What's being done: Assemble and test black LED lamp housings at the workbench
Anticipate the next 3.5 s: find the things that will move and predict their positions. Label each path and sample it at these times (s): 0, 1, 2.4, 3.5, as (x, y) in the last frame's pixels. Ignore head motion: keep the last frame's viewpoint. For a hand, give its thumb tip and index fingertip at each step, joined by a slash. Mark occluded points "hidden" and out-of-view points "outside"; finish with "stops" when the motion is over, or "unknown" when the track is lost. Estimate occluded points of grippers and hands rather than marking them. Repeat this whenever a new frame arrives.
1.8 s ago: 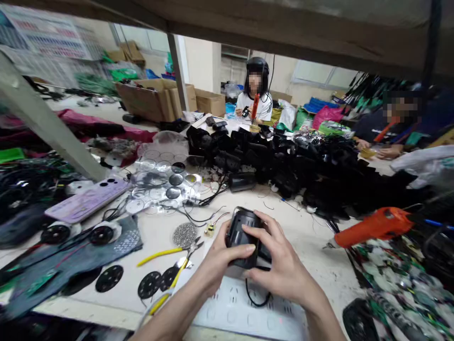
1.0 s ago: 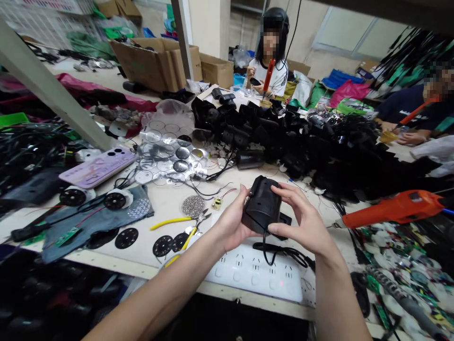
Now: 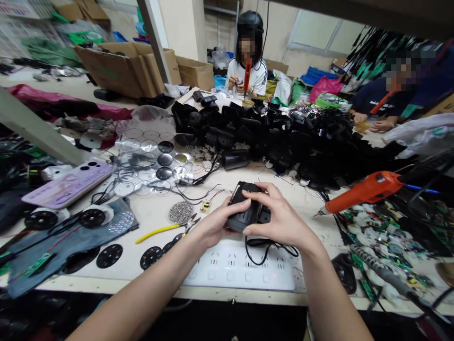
black LED lamp body with power cord: (243, 213) (237, 250) (223, 244) outside
black lamp cover with bracket: (248, 204) (248, 237) (237, 228) hidden
left hand: (249, 201)/(247, 197) (231, 225)/(252, 240) (219, 230)/(242, 223) outside
right hand: (243, 230)/(242, 193) (259, 243)/(261, 213) (277, 206)/(268, 202) (344, 284)/(337, 278)

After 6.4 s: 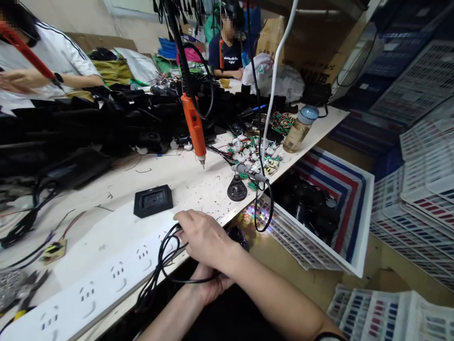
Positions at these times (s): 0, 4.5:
black LED lamp body with power cord: (234, 242) (82, 246)
left hand: (227, 245)/(235, 245) (72, 244)/(75, 231)

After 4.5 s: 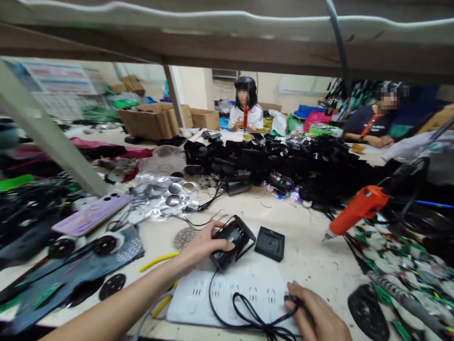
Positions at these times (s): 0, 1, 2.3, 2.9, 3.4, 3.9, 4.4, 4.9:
black LED lamp body with power cord: (229, 246) (234, 248) (235, 250) (237, 247) stops
left hand: (231, 244)/(228, 229) (233, 260)/(225, 231) (233, 262)/(226, 240) (238, 258)/(226, 240) (238, 263)/(226, 239) (233, 269)/(227, 238) (231, 265)/(224, 235) (234, 265)/(226, 239)

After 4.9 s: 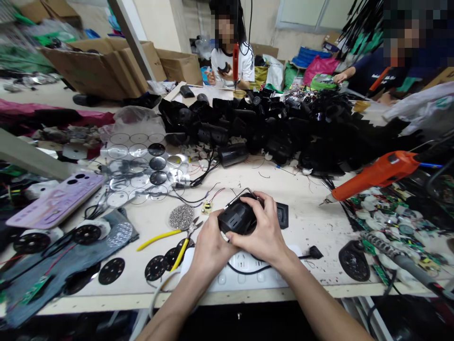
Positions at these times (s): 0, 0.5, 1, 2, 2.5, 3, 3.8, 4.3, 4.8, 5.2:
black LED lamp body with power cord: (238, 221) (234, 216) (230, 215) (233, 221) (233, 222) (236, 217) (233, 214) (231, 211) (234, 211) (237, 214)
black lamp cover with bracket: (240, 212) (290, 194) (289, 203) stops
left hand: (235, 238)/(225, 214) (231, 233)/(219, 209) (234, 231)/(215, 210) (242, 231)/(223, 212) (243, 231)/(223, 214) (247, 232)/(222, 210) (223, 209)/(231, 204) (218, 206)/(221, 200) (220, 207)/(221, 206) (227, 207)/(228, 214)
right hand: (232, 232)/(240, 200) (281, 202)/(298, 183) (283, 203)/(289, 193) (255, 222)/(248, 223) (254, 225)/(247, 224) (257, 222)/(253, 219) (248, 237)/(240, 238) (244, 245)/(231, 242) (247, 237)/(239, 240) (249, 226)/(246, 232)

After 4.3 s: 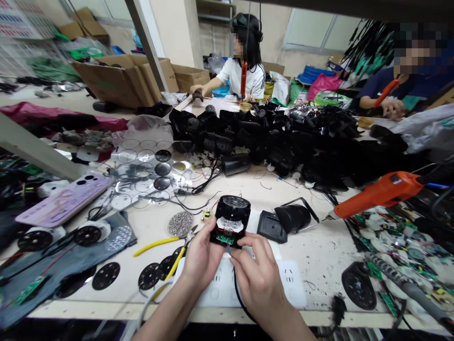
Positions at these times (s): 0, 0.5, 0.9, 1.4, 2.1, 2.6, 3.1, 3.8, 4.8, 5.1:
black LED lamp body with power cord: (231, 222) (233, 222) (236, 225) (235, 225) (231, 223) (237, 221) (238, 224) stops
left hand: (218, 216)/(221, 209) (219, 217)/(221, 216) (226, 218)/(228, 225) (227, 217)/(226, 227) (220, 215)/(221, 223) (236, 233)/(233, 221) (233, 240)/(232, 222) (230, 222)/(232, 224) (235, 227)/(233, 223) (232, 229)/(229, 226)
right hand: (242, 259)/(229, 255) (245, 250)/(237, 253) (248, 238)/(244, 244) (247, 237)/(244, 245) (241, 247)/(236, 252) (249, 240)/(243, 237) (248, 239)/(243, 242) (256, 247)/(247, 241) (245, 257)/(234, 241) (234, 262)/(226, 244)

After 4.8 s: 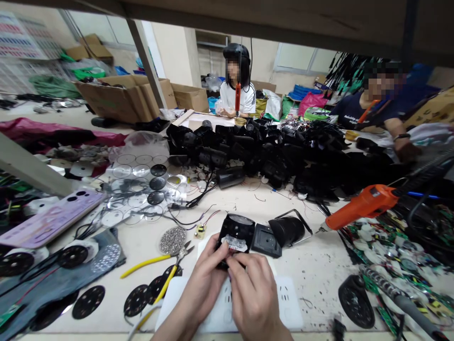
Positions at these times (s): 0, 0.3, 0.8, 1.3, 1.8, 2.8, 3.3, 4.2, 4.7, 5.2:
black LED lamp body with power cord: (235, 240) (233, 241) (232, 246) (235, 246) (236, 248) (230, 255) (233, 260) (234, 261) stops
left hand: (228, 242)/(227, 239) (226, 244)/(223, 241) (223, 243)/(224, 236) (225, 250)/(229, 235) (228, 252)/(228, 246) (232, 242)/(227, 249) (224, 234)/(245, 256) (226, 237)/(249, 261) (230, 238)/(238, 256) (228, 237)/(239, 254)
right hand: (239, 274)/(227, 258) (227, 280)/(219, 262) (260, 262)/(252, 258) (243, 262)/(252, 249) (246, 260)/(247, 258) (242, 250)/(241, 259) (245, 244)/(246, 257) (246, 246)/(247, 259) (248, 250)/(248, 262) (250, 249)/(249, 263)

